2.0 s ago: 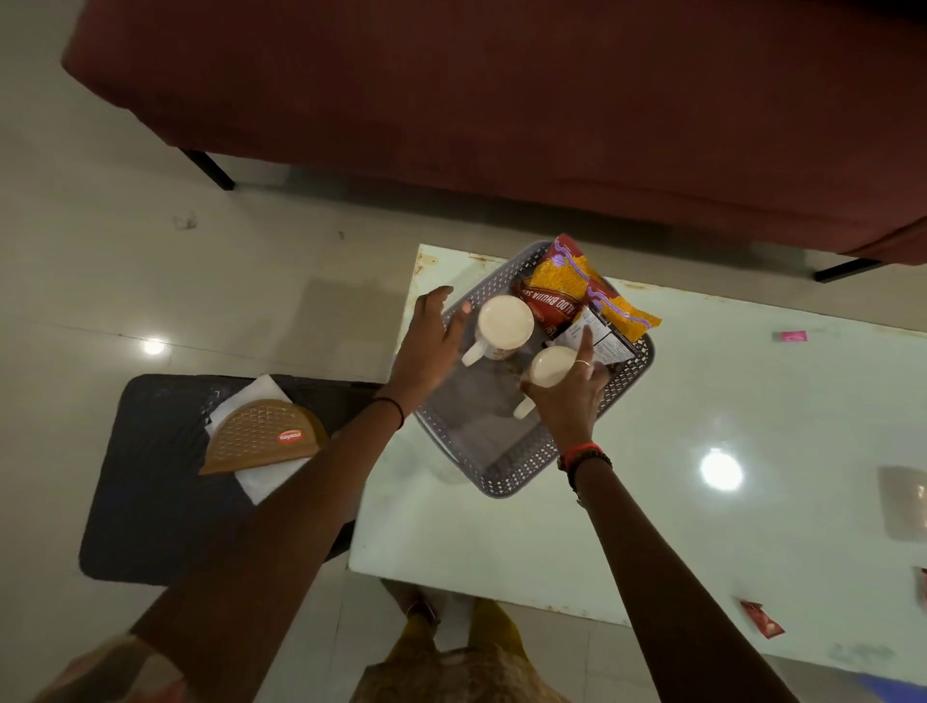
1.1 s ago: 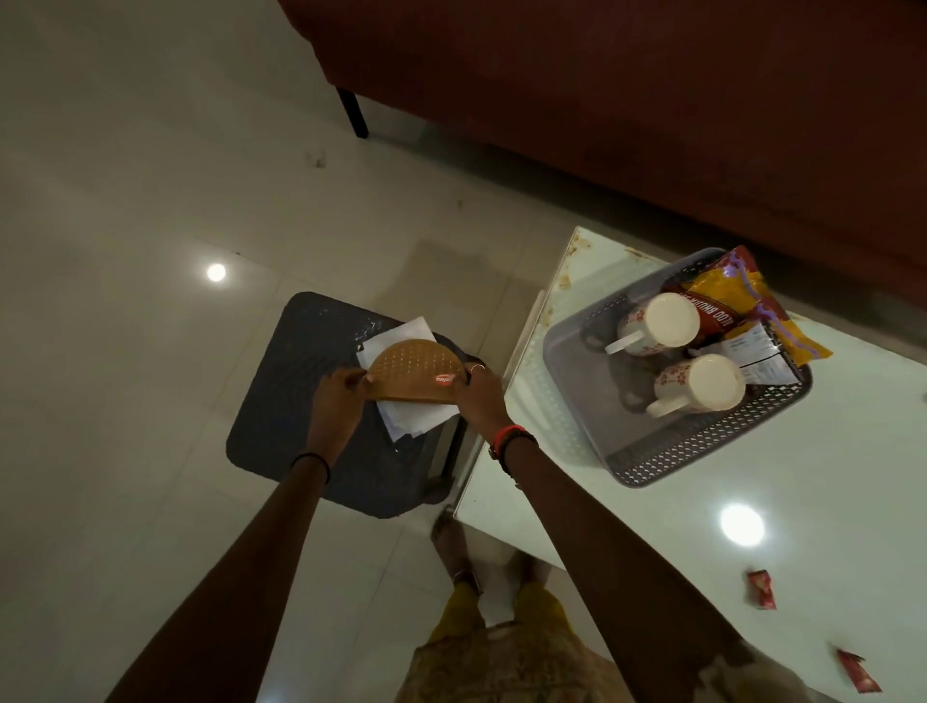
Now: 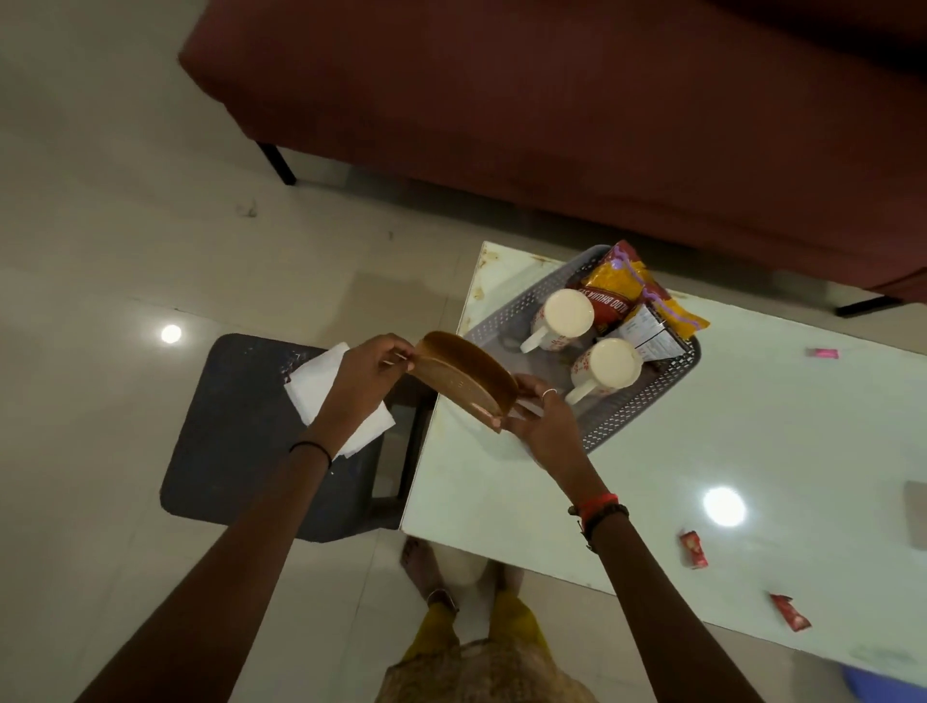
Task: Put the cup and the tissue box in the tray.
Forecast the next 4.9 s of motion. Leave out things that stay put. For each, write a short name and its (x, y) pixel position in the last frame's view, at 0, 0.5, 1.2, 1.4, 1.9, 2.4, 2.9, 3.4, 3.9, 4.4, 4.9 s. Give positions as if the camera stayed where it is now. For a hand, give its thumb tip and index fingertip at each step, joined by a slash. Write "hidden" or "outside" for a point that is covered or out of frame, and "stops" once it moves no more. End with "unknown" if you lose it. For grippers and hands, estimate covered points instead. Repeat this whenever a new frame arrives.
brown semicircular tissue holder: (463, 377) (534, 386) (523, 393) stops
stack of white tissues: (333, 394) (333, 394) (333, 394) (333, 394) (344, 394) (341, 398) (345, 404) (396, 413) (482, 432) (499, 419) (527, 391)
left hand: (415, 361)/(418, 354) (502, 360)/(505, 360) (494, 366)/(498, 363) (487, 357)/(493, 340) (339, 409)/(314, 407) (335, 412)/(323, 420) (333, 415)/(324, 422) (374, 386)/(373, 373) (474, 420)/(463, 396) (486, 410)/(475, 390) (504, 389)/(498, 369)
right hand: (498, 419)/(514, 384) (555, 430)/(565, 412) (544, 434)/(554, 415) (545, 430)/(557, 416) (420, 379)/(419, 371) (363, 405)/(392, 399) (370, 405)/(377, 393) (411, 386)/(395, 383) (474, 408)/(471, 385) (495, 431)/(498, 411) (546, 405)/(552, 397)

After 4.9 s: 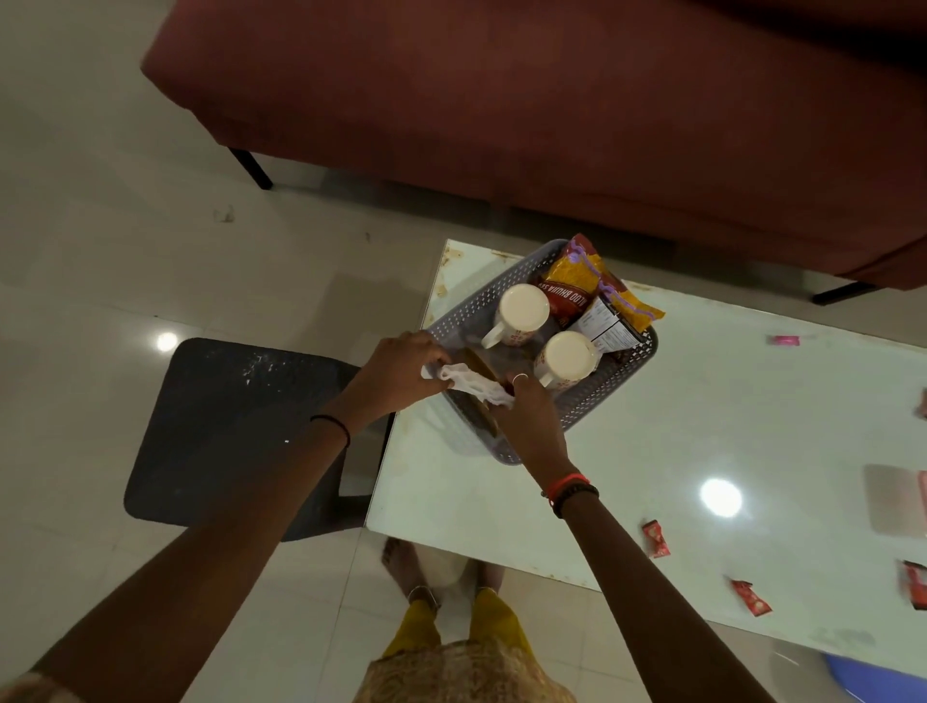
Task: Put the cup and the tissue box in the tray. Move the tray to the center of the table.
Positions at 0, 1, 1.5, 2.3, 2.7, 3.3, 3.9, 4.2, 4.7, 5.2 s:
cream mug with red floral pattern: (566, 359) (566, 359) (566, 359) (567, 358) (567, 359) (560, 402) (589, 483) (637, 575) (764, 649) (855, 584)
brown semicircular tissue holder: (479, 386) (479, 386) (479, 386) (481, 386) (482, 386) (466, 397) (463, 445) (494, 516) (613, 563) (719, 511)
stack of white tissues: (472, 384) (480, 382) (482, 384) (480, 386) (481, 386) (462, 400) (459, 458) (491, 543) (624, 588) (739, 524)
gray perforated plastic tray: (540, 349) (540, 349) (540, 349) (537, 348) (537, 348) (535, 382) (559, 454) (608, 539) (739, 605) (829, 544)
left hand: (449, 383)/(445, 363) (440, 364)/(464, 358) (408, 348)/(405, 332) (456, 388)/(451, 376) (458, 392)/(454, 378) (442, 387)/(448, 382) (416, 451)/(430, 434) (442, 511)/(456, 501) (581, 536)/(584, 539) (680, 482)/(685, 487)
right hand: (492, 398)/(500, 390) (497, 408)/(496, 408) (553, 366)/(553, 365) (619, 258)/(615, 290) (617, 263)/(616, 283) (638, 332)/(634, 343) (706, 412)/(718, 431) (779, 498)/(796, 520) outside/(923, 605) outside

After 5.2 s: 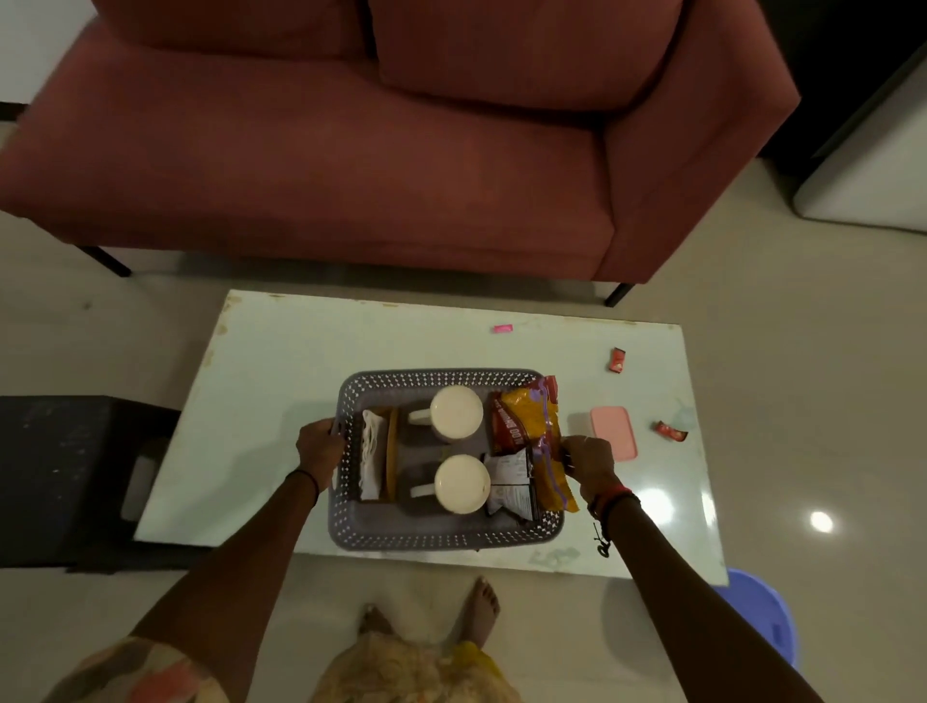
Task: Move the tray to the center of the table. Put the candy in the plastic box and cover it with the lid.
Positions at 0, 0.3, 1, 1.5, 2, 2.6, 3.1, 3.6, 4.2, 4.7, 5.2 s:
cream mug with red floral pattern: (462, 484) (467, 456) (452, 421) stops
brown semicircular tissue holder: (384, 454) (399, 429) (398, 398) stops
stack of white tissues: (371, 454) (388, 428) (387, 394) stops
gray perforated plastic tray: (446, 458) (454, 432) (442, 404) stops
pink plastic lid: (614, 432) (614, 432) (614, 432) (614, 432) (614, 432) (614, 432) (614, 432) (606, 437) (607, 437) (614, 438) (603, 377)
left hand: (343, 434)/(348, 437) (368, 405)/(368, 409) (370, 376)/(370, 374) (370, 375)/(373, 377) (364, 380)/(354, 375) (511, 461)/(512, 439) (609, 472)/(581, 440) (614, 467)/(587, 405) (615, 465)/(588, 406) (617, 469)/(587, 404) (588, 490)/(554, 445)
right hand: (556, 448)/(557, 449) (552, 428)/(553, 430) (538, 404)/(532, 402) (535, 408)/(526, 409) (562, 413)/(555, 413) (620, 464)/(612, 454) (635, 441)/(637, 422) (617, 429)/(613, 404) (618, 425)/(620, 396) (627, 426)/(633, 410) (624, 387)/(624, 387)

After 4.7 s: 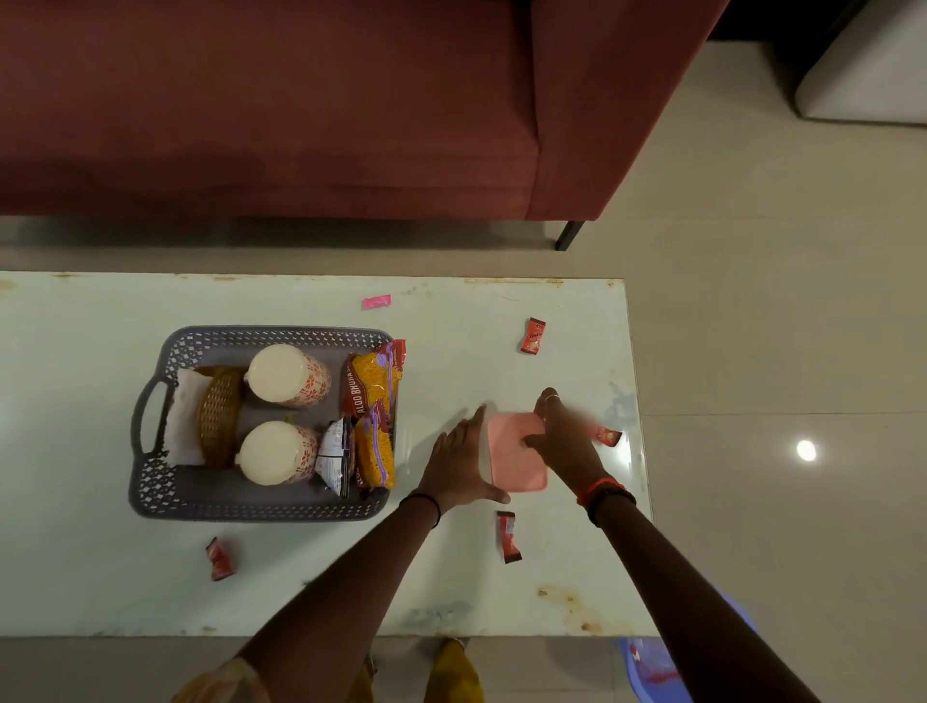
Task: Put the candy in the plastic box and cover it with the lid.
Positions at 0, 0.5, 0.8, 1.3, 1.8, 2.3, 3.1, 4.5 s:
pink plastic lid: (517, 451) (485, 376) (475, 376) stops
red wrapped candy: (219, 558) (219, 558) (219, 558) (219, 558) (204, 548) (248, 560) (454, 497) (500, 462)
red wrapped candy: (321, 599) (321, 599) (321, 599) (321, 599) (323, 586) (436, 523) (517, 456) (517, 456)
left hand: (513, 500)/(481, 406) (468, 537)/(429, 470) (442, 555)/(406, 494) (299, 585)/(308, 572) (227, 557)/(209, 558) (238, 574)/(243, 562) (456, 510)/(449, 498) (492, 450)/(486, 430)
right hand: (529, 439)/(539, 415) (505, 398)/(505, 397) (485, 403)/(478, 400) (397, 528)/(399, 530) (309, 598)/(315, 557) (402, 540)/(411, 526) (543, 489)/(543, 488) (596, 444)/(588, 429)

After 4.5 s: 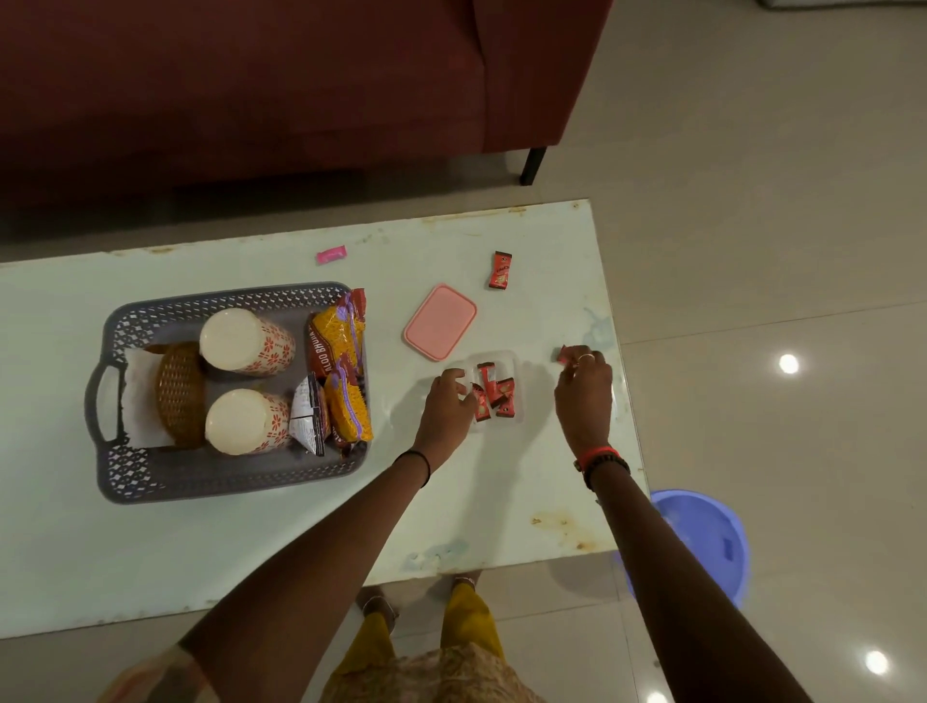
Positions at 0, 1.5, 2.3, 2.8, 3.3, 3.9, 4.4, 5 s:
pink plastic lid: (439, 322) (439, 322) (439, 322) (439, 322) (439, 322) (438, 321) (442, 328) (546, 355)
red wrapped candy: (569, 355) (495, 397) hidden hidden hidden hidden hidden hidden
red wrapped candy: (500, 270) (501, 261) (519, 300) (500, 383) hidden hidden hidden hidden
small pink wrapped candy: (332, 254) hidden (339, 245) (421, 255) (451, 310) (481, 369) stops
left hand: (470, 391)/(462, 372) (362, 232)/(364, 216) (342, 250)/(336, 243) (411, 255)/(412, 247) (493, 388)/(489, 373) (474, 395)/(458, 387) (464, 397)/(452, 393) (454, 406)/(447, 393)
right hand: (573, 370)/(564, 356) (509, 288)/(487, 264) (524, 293)/(524, 292) (516, 383)/(509, 380) (553, 391)/(546, 385) (481, 307)/(449, 284) (455, 327)/(427, 296) (537, 353)/(531, 344)

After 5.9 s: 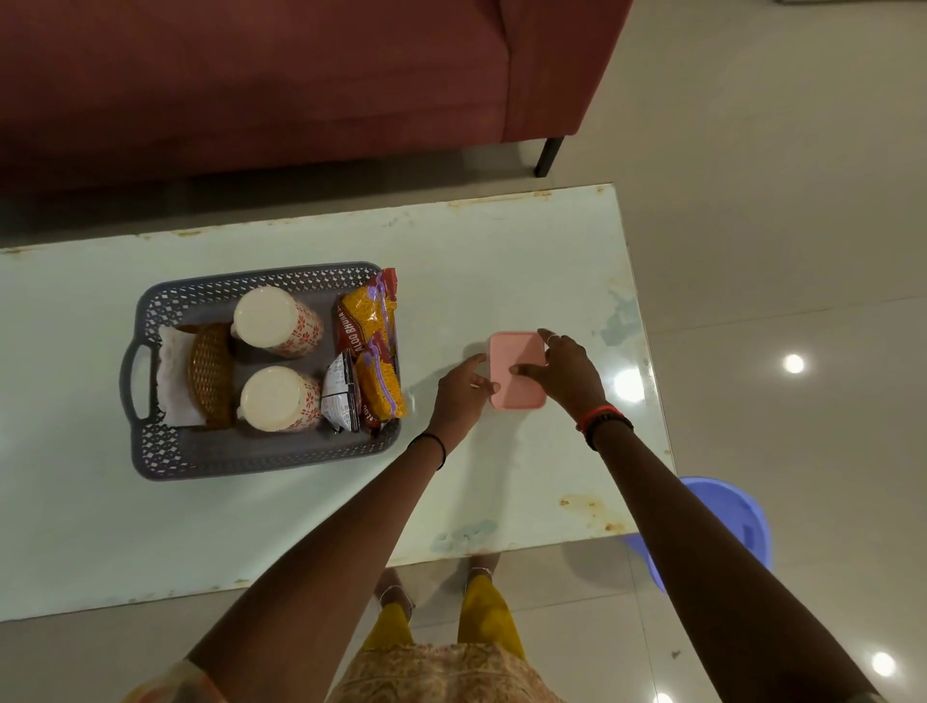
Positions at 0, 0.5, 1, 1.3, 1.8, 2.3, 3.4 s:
pink plastic lid: (517, 370) (519, 372) (519, 371) (518, 372) (518, 370) (515, 372) (440, 364)
clear plastic box: (516, 375) (519, 376) (519, 375) (518, 376) (519, 374) (515, 376) (440, 368)
left hand: (495, 388)/(489, 360) (511, 396)/(496, 335) (500, 376)/(493, 331) (502, 379)/(495, 333) (500, 382)/(495, 330) (502, 382)/(477, 391) (440, 397)/(441, 399)
right hand: (515, 370)/(539, 335) (519, 367)/(536, 344) (549, 346)/(538, 347) (545, 349)/(540, 346) (540, 408)/(544, 390) (544, 386)/(546, 379) (468, 379)/(464, 370)

